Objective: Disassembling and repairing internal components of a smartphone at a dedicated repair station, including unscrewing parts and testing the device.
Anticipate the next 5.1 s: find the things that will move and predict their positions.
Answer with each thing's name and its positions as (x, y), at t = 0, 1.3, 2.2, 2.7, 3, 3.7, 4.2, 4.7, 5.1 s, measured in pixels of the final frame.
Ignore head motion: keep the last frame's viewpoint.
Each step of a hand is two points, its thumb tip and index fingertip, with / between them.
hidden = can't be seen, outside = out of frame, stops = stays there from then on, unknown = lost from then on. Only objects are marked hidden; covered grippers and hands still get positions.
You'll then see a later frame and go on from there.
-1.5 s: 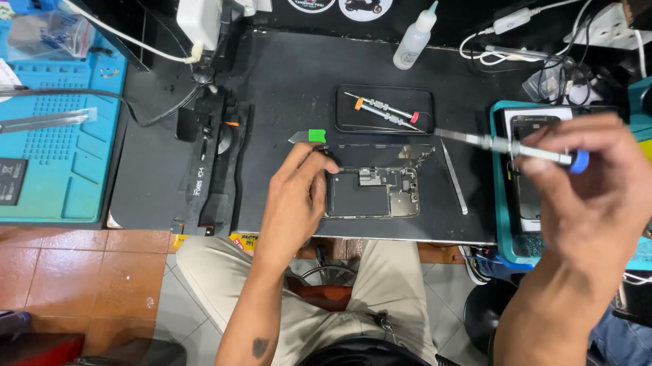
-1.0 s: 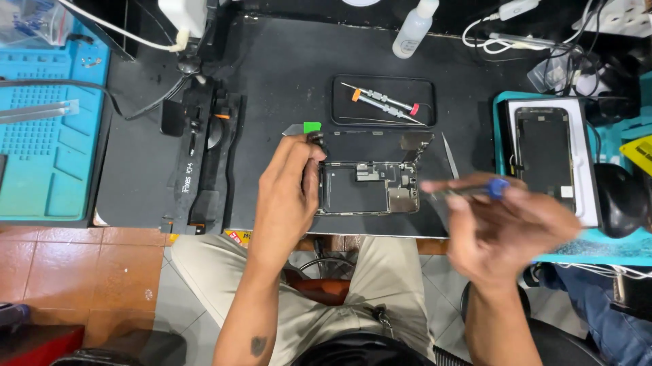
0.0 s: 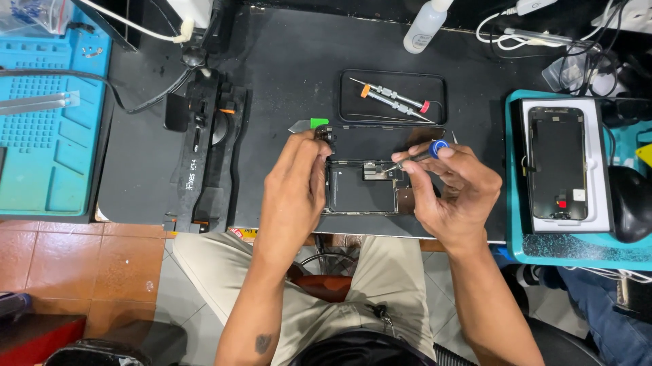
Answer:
blue-capped precision screwdriver: (416, 158) (413, 159) (414, 155) (413, 156) (402, 155) (425, 163) (413, 172) (414, 165) (419, 163)
left hand: (318, 156)/(331, 156) (341, 164)/(349, 153) (346, 170)/(352, 160) (356, 174)/(353, 168) (353, 174)/(353, 173) (347, 167)/(350, 171) (344, 168)/(347, 171) (347, 169)/(349, 173) (350, 173)/(350, 177)
right hand: (410, 166)/(445, 148) (398, 169)/(430, 148) (404, 165)/(444, 143) (400, 169)/(455, 148) (385, 167)/(441, 147) (400, 170)/(455, 161) (402, 182)/(432, 166) (404, 172)/(440, 154) (391, 170)/(438, 161)

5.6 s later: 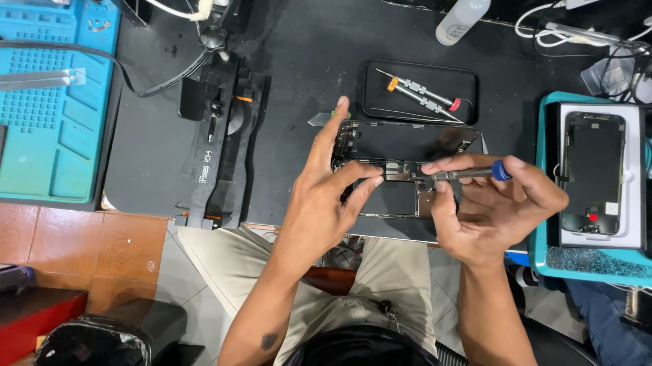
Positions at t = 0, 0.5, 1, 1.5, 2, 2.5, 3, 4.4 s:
blue-capped precision screwdriver: (464, 174) (438, 178) (431, 171) (427, 171) (422, 168) (423, 170) (427, 168) (436, 194)
left hand: (377, 177)/(378, 177) (377, 180)/(381, 180) (369, 174)/(372, 178) (371, 175)/(373, 177) (373, 175)/(374, 176) (375, 176)/(375, 178) (375, 175)/(374, 177) (367, 195)/(368, 203)
right hand: (443, 174)/(503, 165) (415, 179)/(485, 170) (403, 177)/(463, 169) (401, 179)/(459, 172) (413, 178)/(456, 165) (407, 182)/(457, 164) (407, 180)/(460, 159) (414, 191)/(462, 193)

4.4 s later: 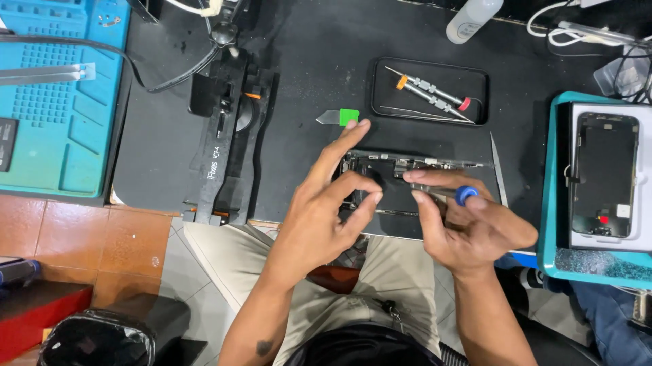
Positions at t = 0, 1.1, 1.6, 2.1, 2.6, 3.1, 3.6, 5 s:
blue-capped precision screwdriver: (446, 192) (444, 198) (464, 183) (522, 159) (516, 169) stops
opened smartphone with hinged display: (402, 184) (414, 190) (414, 190) (419, 179) (411, 174) (410, 174) (405, 182) (401, 174)
small metal connector cover plate: hidden hidden (416, 175) (416, 175) (407, 171) (404, 173) hidden (342, 77)
left hand: (376, 193)/(376, 200) (294, 100)/(318, 77) (384, 171)/(406, 141) (355, 150)/(376, 110) (351, 153)/(362, 96) (344, 160)/(361, 98) (333, 166)/(367, 116) (342, 153)/(353, 107)
right hand: (423, 190)/(473, 192) (421, 195)/(473, 210) (442, 186)/(505, 193) (518, 170)/(525, 149) (421, 178)/(413, 172) (419, 177)/(408, 173) (428, 91)/(435, 117) (407, 183)/(405, 181)

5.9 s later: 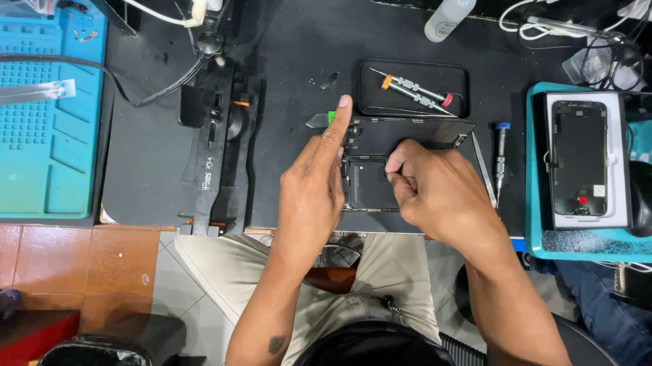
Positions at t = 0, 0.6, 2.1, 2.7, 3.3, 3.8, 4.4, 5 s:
opened smartphone with hinged display: (393, 171) (398, 170) (399, 169) (400, 169) (399, 170) (397, 170) (417, 171) (414, 172)
left hand: (337, 153)/(342, 105) (338, 151)/(343, 104) (338, 152)/(344, 105) (340, 149)/(345, 104) (339, 151)/(336, 106) (415, 217)/(397, 209) (367, 146)/(383, 114) (347, 156)/(383, 121)
right hand: (400, 179)/(396, 177) (387, 226)/(391, 164) (441, 216)/(409, 170) (441, 212)/(410, 175) (446, 136)/(449, 116) (447, 135)/(450, 131) (486, 142)/(484, 103) (525, 148)/(533, 109)

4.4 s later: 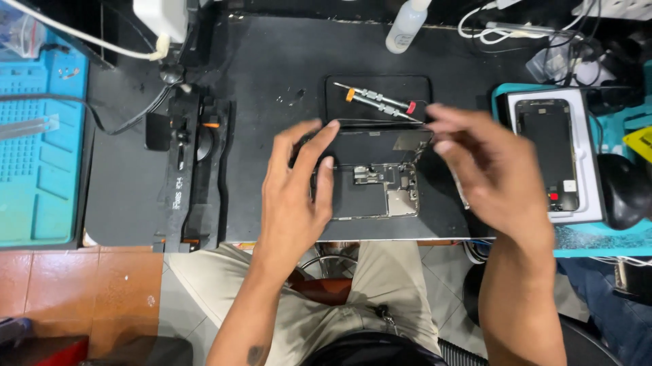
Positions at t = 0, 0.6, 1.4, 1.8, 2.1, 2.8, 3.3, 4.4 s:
blue-capped precision screwdriver: (456, 162) (456, 162) (429, 152) (426, 151) (415, 150) stops
left hand: (324, 158)/(335, 128) (310, 169)/(336, 134) (319, 161)/(314, 113) (318, 159)/(305, 113) (319, 159)/(300, 115) (317, 159)/(304, 115) (318, 157)/(305, 115) (317, 163)/(325, 153)
right hand: (442, 147)/(435, 110) (490, 150)/(495, 112) (419, 159)/(461, 145) (417, 157)/(458, 140) (413, 161)/(441, 136) (409, 160)/(449, 138) (411, 161)/(444, 140) (406, 165)/(445, 140)

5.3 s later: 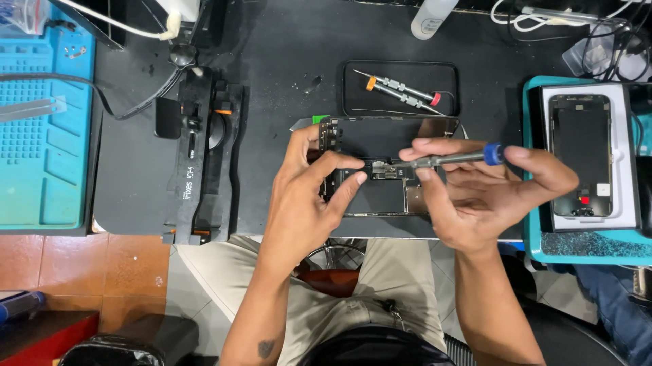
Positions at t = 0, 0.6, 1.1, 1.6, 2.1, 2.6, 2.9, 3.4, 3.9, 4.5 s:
blue-capped precision screwdriver: (448, 160) (461, 166) (457, 166) (441, 174) (443, 169) (444, 168) (445, 168) (438, 173) (432, 196) (437, 200)
opened smartphone with hinged display: (387, 169) (387, 172) (387, 170) (386, 171) (385, 170) (387, 169) (386, 169) (386, 172) (380, 180) (384, 164)
left hand: (361, 173)/(360, 167) (358, 171)/(356, 170) (357, 170)/(356, 170) (356, 171)/(355, 171) (357, 170)/(355, 169) (359, 171)/(357, 171) (361, 173)/(357, 173) (363, 177)/(365, 168) (355, 190)/(355, 187) (291, 97)/(293, 98)
right hand: (424, 161)/(503, 161) (430, 171)/(501, 165) (427, 172)/(492, 166) (413, 175)/(467, 174) (417, 183)/(476, 159) (427, 171)/(479, 165) (429, 178)/(480, 158) (423, 172)/(490, 177) (408, 195)/(470, 196) (411, 196)/(472, 197)

